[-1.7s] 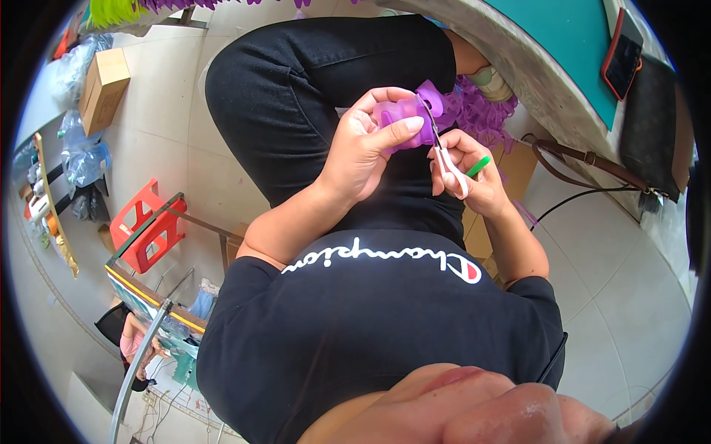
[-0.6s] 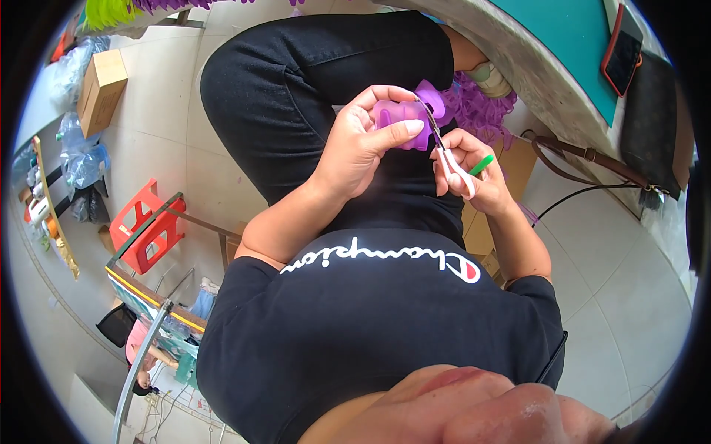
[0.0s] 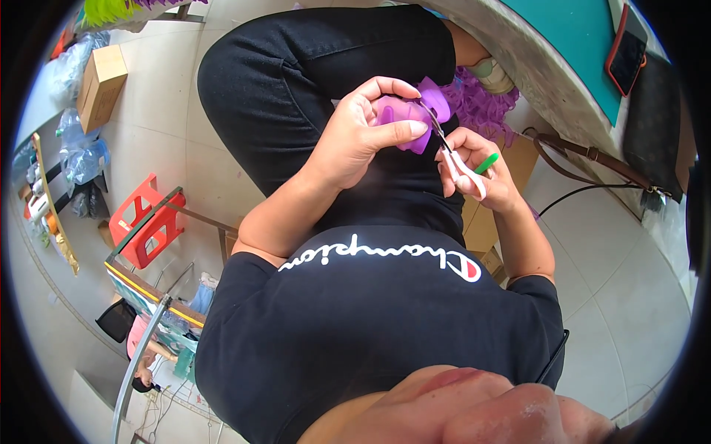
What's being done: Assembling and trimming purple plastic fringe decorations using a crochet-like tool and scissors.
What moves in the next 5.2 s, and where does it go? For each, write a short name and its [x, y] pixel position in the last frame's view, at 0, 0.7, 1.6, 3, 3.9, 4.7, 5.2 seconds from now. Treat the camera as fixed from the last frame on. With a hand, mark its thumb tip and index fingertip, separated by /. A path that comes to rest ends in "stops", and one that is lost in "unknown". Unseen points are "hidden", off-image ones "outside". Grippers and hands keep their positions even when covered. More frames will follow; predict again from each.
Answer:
pink-handled scissors: [453, 158] [456, 168] [471, 140] [464, 156] [466, 162] stops
green-handled hook tool: [485, 164] [492, 166] [504, 151] [497, 163] stops
purple plastic strap piece with excess trim: [411, 118] [407, 128] [425, 105] [420, 109] stops
left hand: [424, 126]/[415, 91] [420, 146]/[416, 99] [437, 125]/[441, 116] [427, 126]/[426, 113] [426, 126]/[421, 120] [423, 130]/[418, 122] [423, 131]/[415, 122]
right hand: [461, 183]/[441, 152] [470, 195]/[449, 167] [493, 170]/[457, 142] [481, 187]/[452, 156] [480, 192]/[455, 163] stops

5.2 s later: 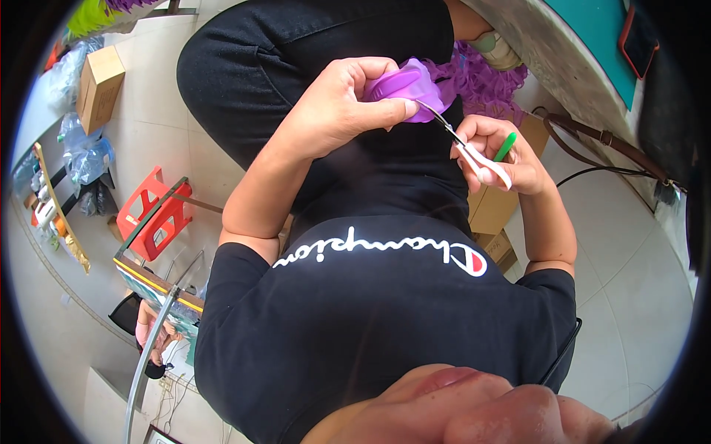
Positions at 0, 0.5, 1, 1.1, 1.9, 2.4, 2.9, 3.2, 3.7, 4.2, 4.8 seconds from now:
pink-handled scissors: [467, 148] [467, 149] outside outside hidden hidden hidden hidden hidden hidden hidden
green-handled hook tool: [504, 148] [508, 148] hidden hidden [446, 131] [532, 109] [539, 80] [646, 145] hidden hidden hidden
purple plastic strap piece with excess trim: [411, 89] [413, 90] [404, 91] [400, 79] [365, 55] [370, 54] [384, 67] [361, 64] [259, 64] [289, 69] [300, 41]
purple plastic strap: hidden hidden hidden hidden hidden hidden [487, 60] [557, 103] [683, 175] hidden hidden
left hand: [415, 112]/[407, 103] [419, 111]/[408, 102] [407, 72]/[417, 64] [388, 56]/[396, 50] [354, 30]/[338, 33] [355, 30]/[338, 32] [373, 45]/[359, 35] [293, 39]/[313, 29] [131, 118]/[167, 48] [308, 103]/[333, 88] [317, 65]/[342, 49]
right hand: [485, 178]/[456, 151] [483, 181]/[461, 151] outside outside [405, 90]/[409, 77] [477, 74]/[475, 68] [490, 66]/[513, 66] [643, 139]/[645, 137] unknown

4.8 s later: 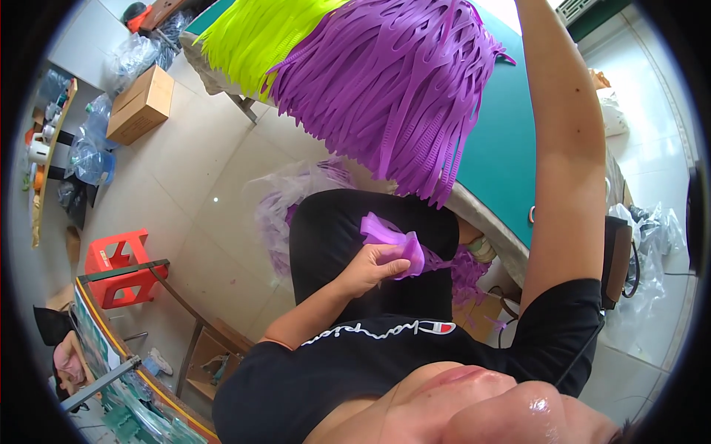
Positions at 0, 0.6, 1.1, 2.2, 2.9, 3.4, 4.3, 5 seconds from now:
green-handled hook tool: [600, 182] [499, 238] [483, 278] [478, 310] [458, 292] [496, 287] hidden hidden
purple plastic strap piece with excess trim: [398, 244] [402, 256] [427, 260] [441, 268] [437, 267] [442, 275] [545, 318] [575, 346]
left hand: [408, 265]/[417, 257] [409, 263]/[406, 229] [433, 263]/[427, 233] [431, 251]/[432, 247] [433, 251]/[427, 253] [430, 262]/[427, 249] [388, 284]/[392, 283] [484, 306]/[507, 295]
right hand: outside [477, 229]/[469, 224] [465, 272]/[459, 264] [457, 285]/[464, 279] [449, 275]/[453, 271] [469, 279]/[486, 278] unknown

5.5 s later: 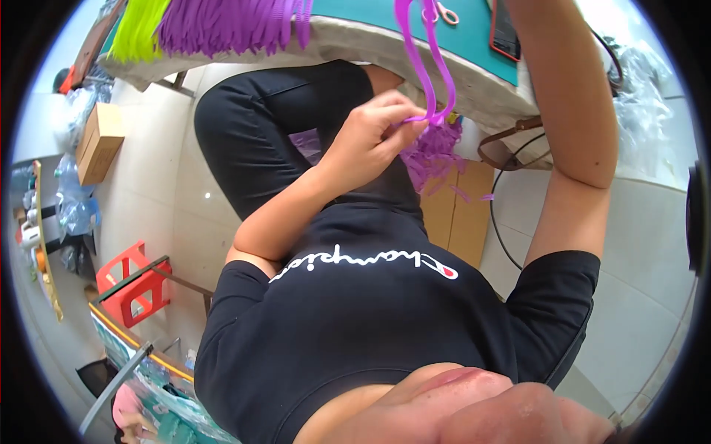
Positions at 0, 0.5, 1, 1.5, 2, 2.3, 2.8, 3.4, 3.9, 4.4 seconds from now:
green-handled hook tool: hidden [428, 107] [412, 106] [410, 110] [411, 113] [407, 117] [447, 82] [420, 99] outside outside
purple plastic strap piece with excess trim: [428, 78] [342, 106] [343, 96] [342, 97] [342, 98] [342, 100] [349, 120] [372, 113] outside hidden
left hand: [426, 125]/[427, 117] [341, 106]/[348, 95] [344, 97]/[348, 89] [342, 96]/[346, 90] [343, 99]/[346, 92] [345, 101]/[347, 95] [358, 120]/[357, 106] [372, 136]/[392, 99] [225, 54]/[239, 42] [186, 13]/[185, 14]

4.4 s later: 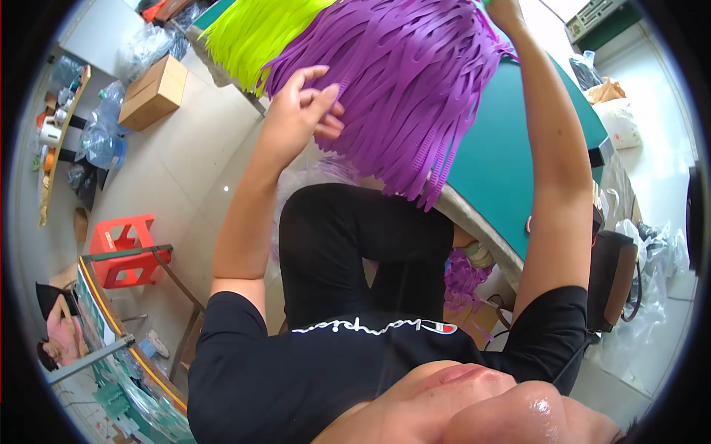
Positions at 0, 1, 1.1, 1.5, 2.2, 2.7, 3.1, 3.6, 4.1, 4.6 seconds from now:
green-handled hook tool: [484, 4] [502, 216] [505, 221] [500, 221] [493, 220] [491, 216] [397, 318] [491, 351] [478, 311] [561, 414]
wide sheet of purple plastic straps: hidden [296, 219] [296, 219] [290, 219] [301, 223] [267, 262] outside [350, 417] [371, 323] outside
left hand: [302, 99]/[294, 88] [337, 222]/[337, 217] [310, 226]/[302, 216] [307, 229]/[295, 219] [276, 198]/[281, 208] [250, 247]/[250, 248] outside [288, 395]/[276, 365] [325, 244]/[323, 239] outside/[161, 439]
right hand: outside [500, 194]/[502, 210] [500, 193]/[502, 209] [499, 194]/[502, 211] [494, 192]/[494, 210] [495, 192]/[492, 191] [353, 303]/[368, 280] [458, 338]/[482, 341] [457, 294]/[481, 306] [575, 383]/[566, 395]

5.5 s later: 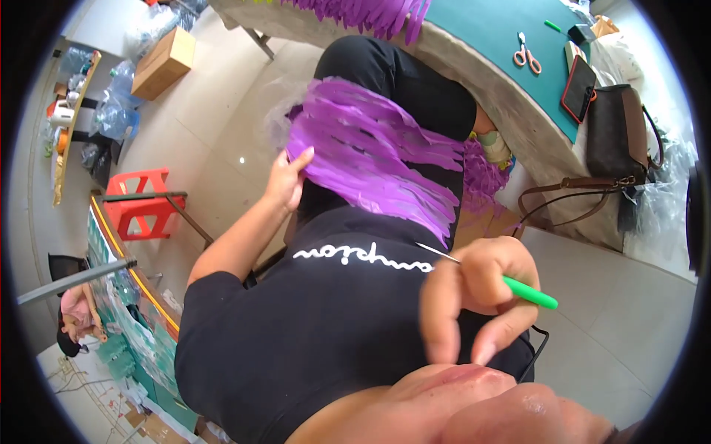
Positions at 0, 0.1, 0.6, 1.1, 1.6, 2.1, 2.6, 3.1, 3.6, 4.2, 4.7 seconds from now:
green-handled hook tool: [520, 289] [502, 300] [460, 154] [389, 133] [446, 125] [468, 134] [476, 164] [473, 150] [468, 151] [464, 159] [495, 163]
wide sheet of purple plastic straps: [372, 152] [369, 152] [367, 153] [356, 149] [366, 151] [378, 145] [392, 150] [394, 149] [394, 149] [389, 148] [400, 143]
left hand: [313, 149]/[313, 141] [311, 147]/[310, 135] [314, 127]/[327, 123] [331, 136]/[335, 126] [320, 125]/[326, 121] [325, 103]/[346, 100] [407, 123]/[410, 118] [405, 127]/[413, 118] [401, 128]/[408, 119] [396, 124]/[396, 113] [376, 110]/[385, 101]
right hand: [469, 362]/[498, 305] [463, 361]/[485, 307] [418, 125]/[439, 139] [352, 126]/[373, 126] [422, 113]/[440, 112] [437, 117]/[453, 127] [447, 137]/[446, 130] [439, 138]/[434, 134] [434, 140]/[430, 136] [443, 127]/[442, 122] [492, 124]/[481, 121]

